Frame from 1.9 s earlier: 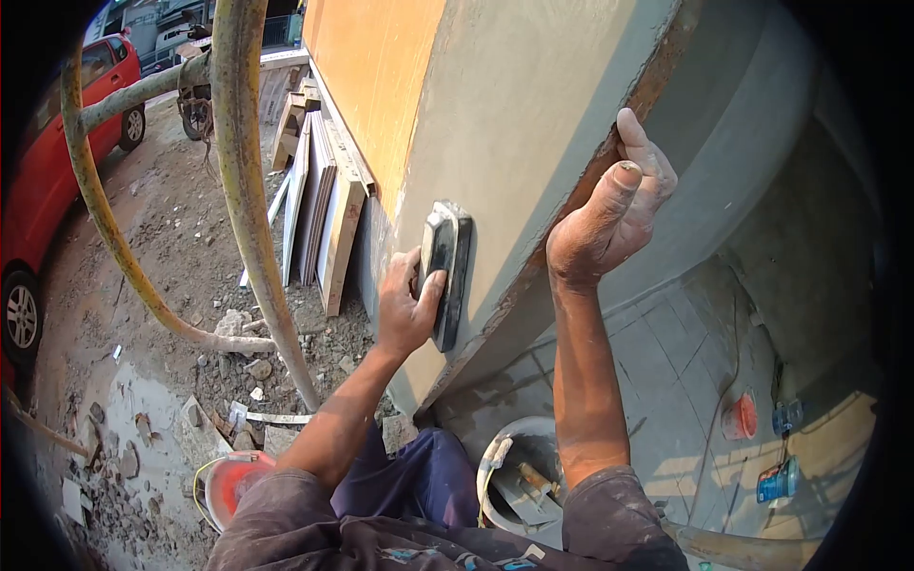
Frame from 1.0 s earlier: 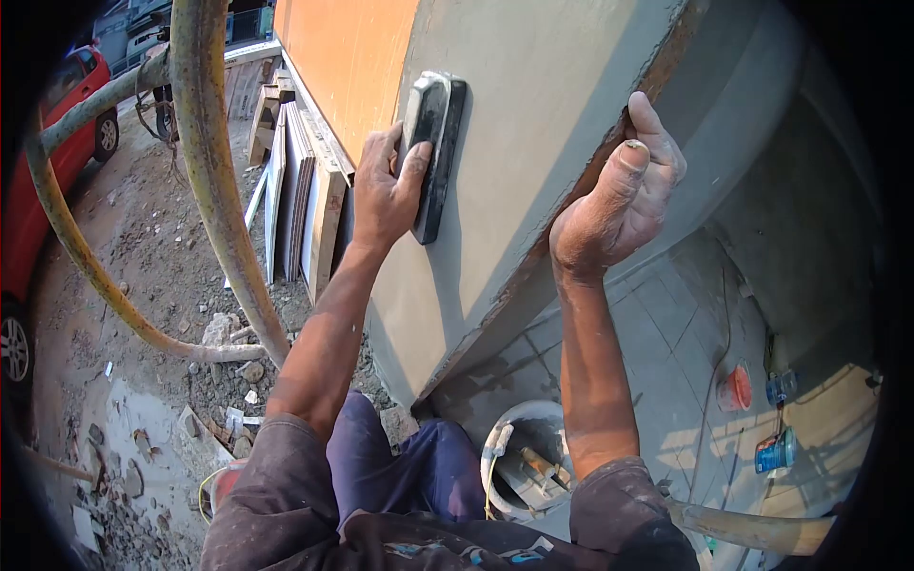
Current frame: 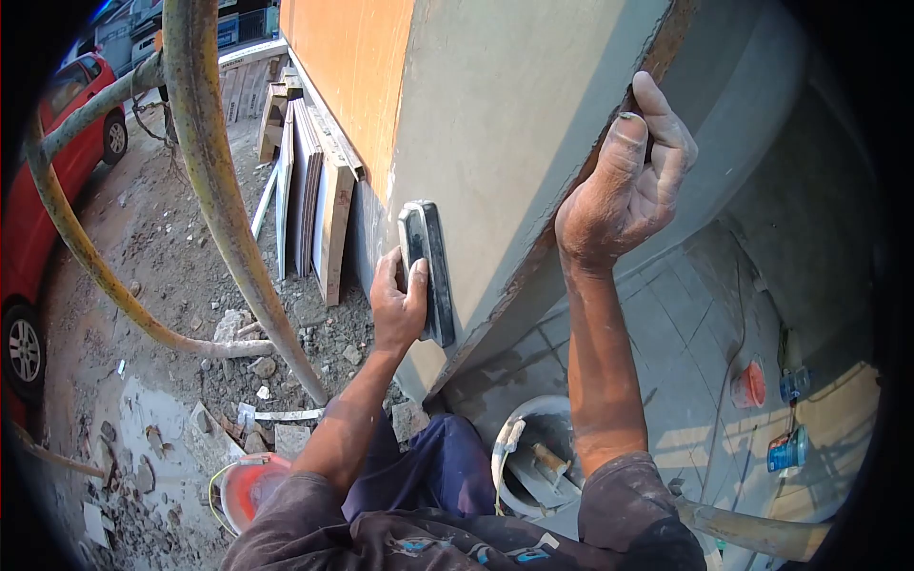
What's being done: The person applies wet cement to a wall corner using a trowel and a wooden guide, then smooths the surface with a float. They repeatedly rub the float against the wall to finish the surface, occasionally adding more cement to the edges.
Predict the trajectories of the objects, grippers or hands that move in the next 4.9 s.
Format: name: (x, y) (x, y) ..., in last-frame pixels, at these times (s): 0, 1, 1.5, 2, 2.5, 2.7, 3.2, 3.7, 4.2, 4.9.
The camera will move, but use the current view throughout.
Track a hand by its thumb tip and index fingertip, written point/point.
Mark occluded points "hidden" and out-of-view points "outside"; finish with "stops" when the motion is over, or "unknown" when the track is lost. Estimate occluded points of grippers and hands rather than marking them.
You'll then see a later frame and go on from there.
black rectangular plastering float: (426, 271) (448, 234) (482, 166) (436, 183) (445, 96) (432, 283) (448, 266) (499, 192) (448, 241) (414, 288)
left hand: (417, 253)/(407, 241) (442, 216)/(423, 195) (471, 168)/(446, 138) (429, 181)/(416, 171) (434, 90)/(419, 87) (425, 274)/(411, 254) (437, 260)/(416, 235) (480, 209)/(451, 166) (435, 245)/(415, 228) (409, 274)/(398, 264)

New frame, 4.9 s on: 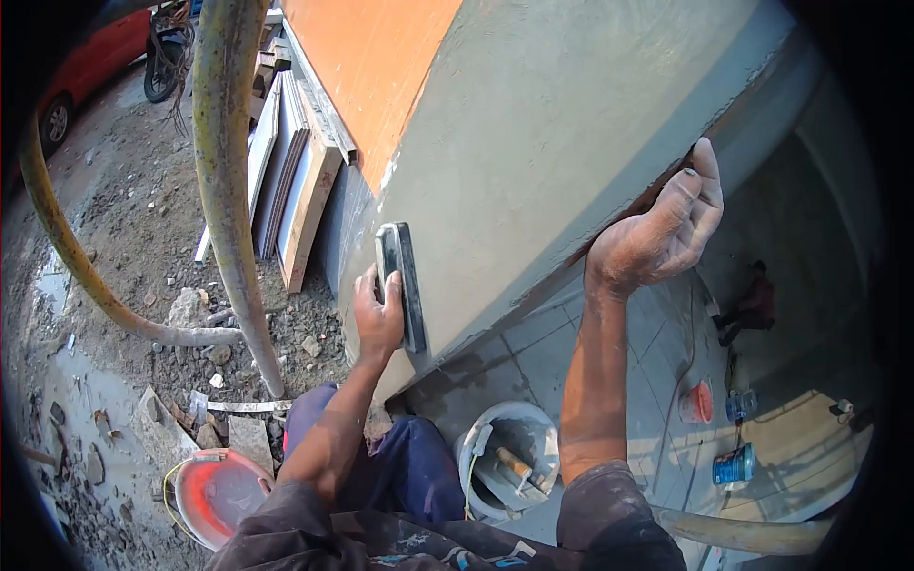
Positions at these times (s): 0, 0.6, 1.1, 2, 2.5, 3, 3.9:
black rectangular plastering float: (401, 285) (407, 197) (384, 292) (374, 283) (375, 256) (392, 239) (387, 352)
left hand: (400, 271)/(386, 258) (404, 182)/(392, 178) (378, 275)/(371, 275) (365, 264)/(364, 274) (371, 245)/(366, 253) (384, 235)/(374, 232) (382, 335)/(373, 331)

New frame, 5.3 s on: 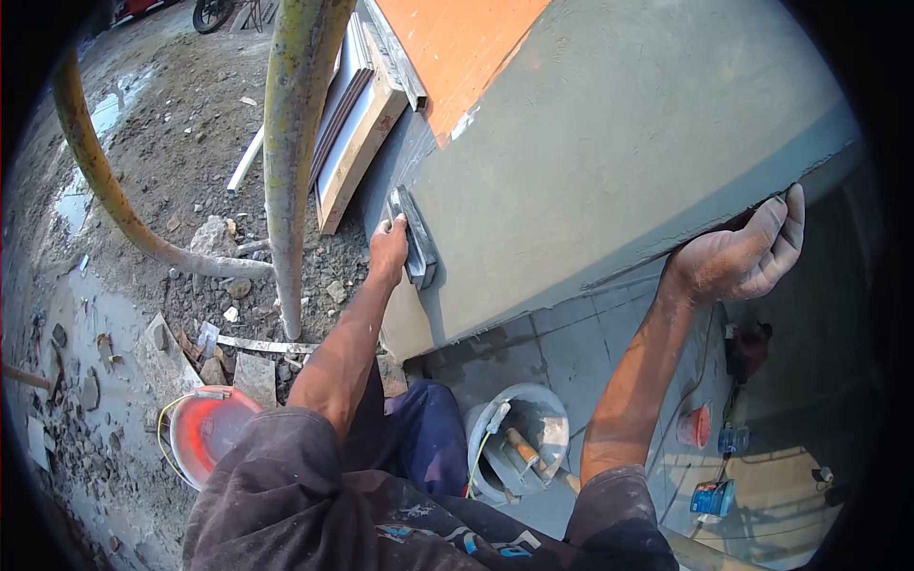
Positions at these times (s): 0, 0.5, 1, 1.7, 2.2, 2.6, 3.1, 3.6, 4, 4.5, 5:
black rectangular plastering float: (413, 237) (451, 314) (453, 296) (420, 208) (409, 245) (430, 304) (440, 213) (395, 266) (470, 295) (428, 266) (422, 323)
left hand: (402, 217)/(403, 222) (440, 296)/(427, 271) (447, 286)/(436, 263) (414, 191)/(426, 192) (407, 232)/(404, 227) (421, 286)/(420, 279) (433, 199)/(434, 200) (387, 248)/(394, 253) (457, 295)/(447, 271) (421, 255)/(420, 255) (411, 300)/(419, 306)

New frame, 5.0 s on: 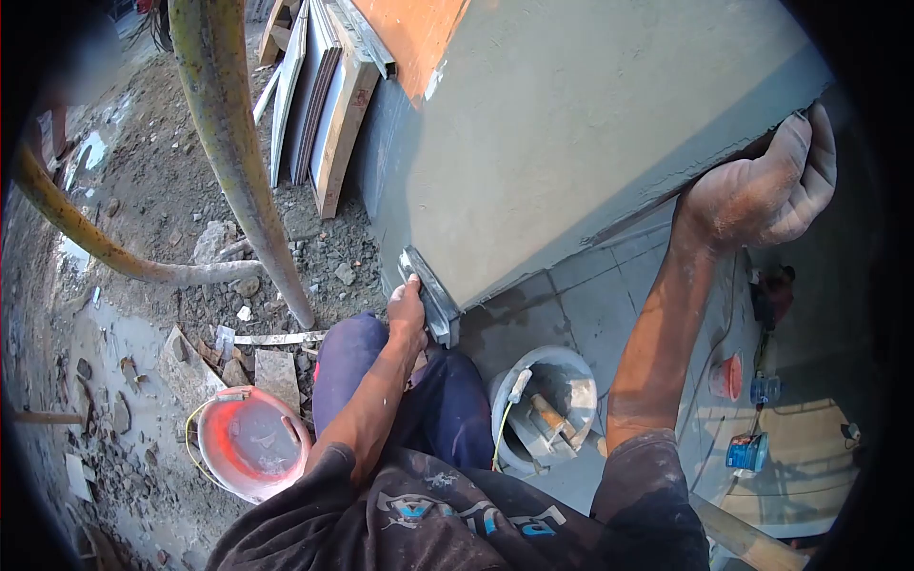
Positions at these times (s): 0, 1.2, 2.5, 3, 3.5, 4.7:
black rectangular plastering float: (428, 295) (437, 205) (410, 294) (470, 375) (538, 385) (548, 399)
left hand: (414, 273)/(424, 278) (425, 184)/(431, 188) (391, 284)/(398, 278) (431, 386)/(447, 324) (449, 283)/(445, 259) (404, 223)/(392, 223)
right hand: (802, 131)/(805, 111) (800, 127)/(806, 116) (800, 131)/(806, 114) (624, 310)/(608, 294) (534, 411)/(507, 408) (573, 422)/(547, 405)

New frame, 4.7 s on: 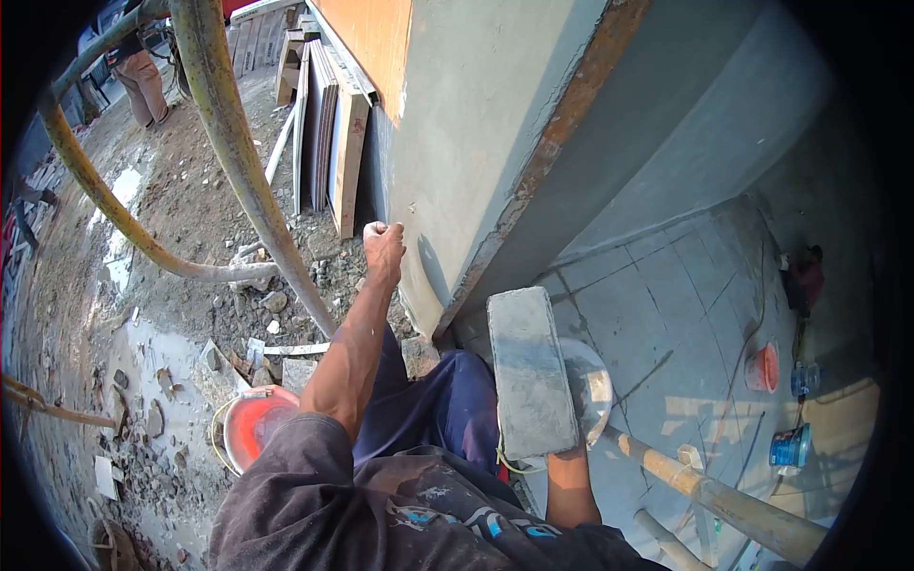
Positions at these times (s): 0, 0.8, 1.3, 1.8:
black rectangular plastering float: (533, 373) (517, 374) (487, 373) (387, 350)
left hand: (400, 227)/(389, 228) (410, 213)/(406, 213) (303, 320)/(290, 318) (350, 345)/(378, 333)
right hand: (561, 396)/(533, 380) (550, 402)/(522, 384) (514, 388)/(484, 385) (430, 367)/(393, 367)

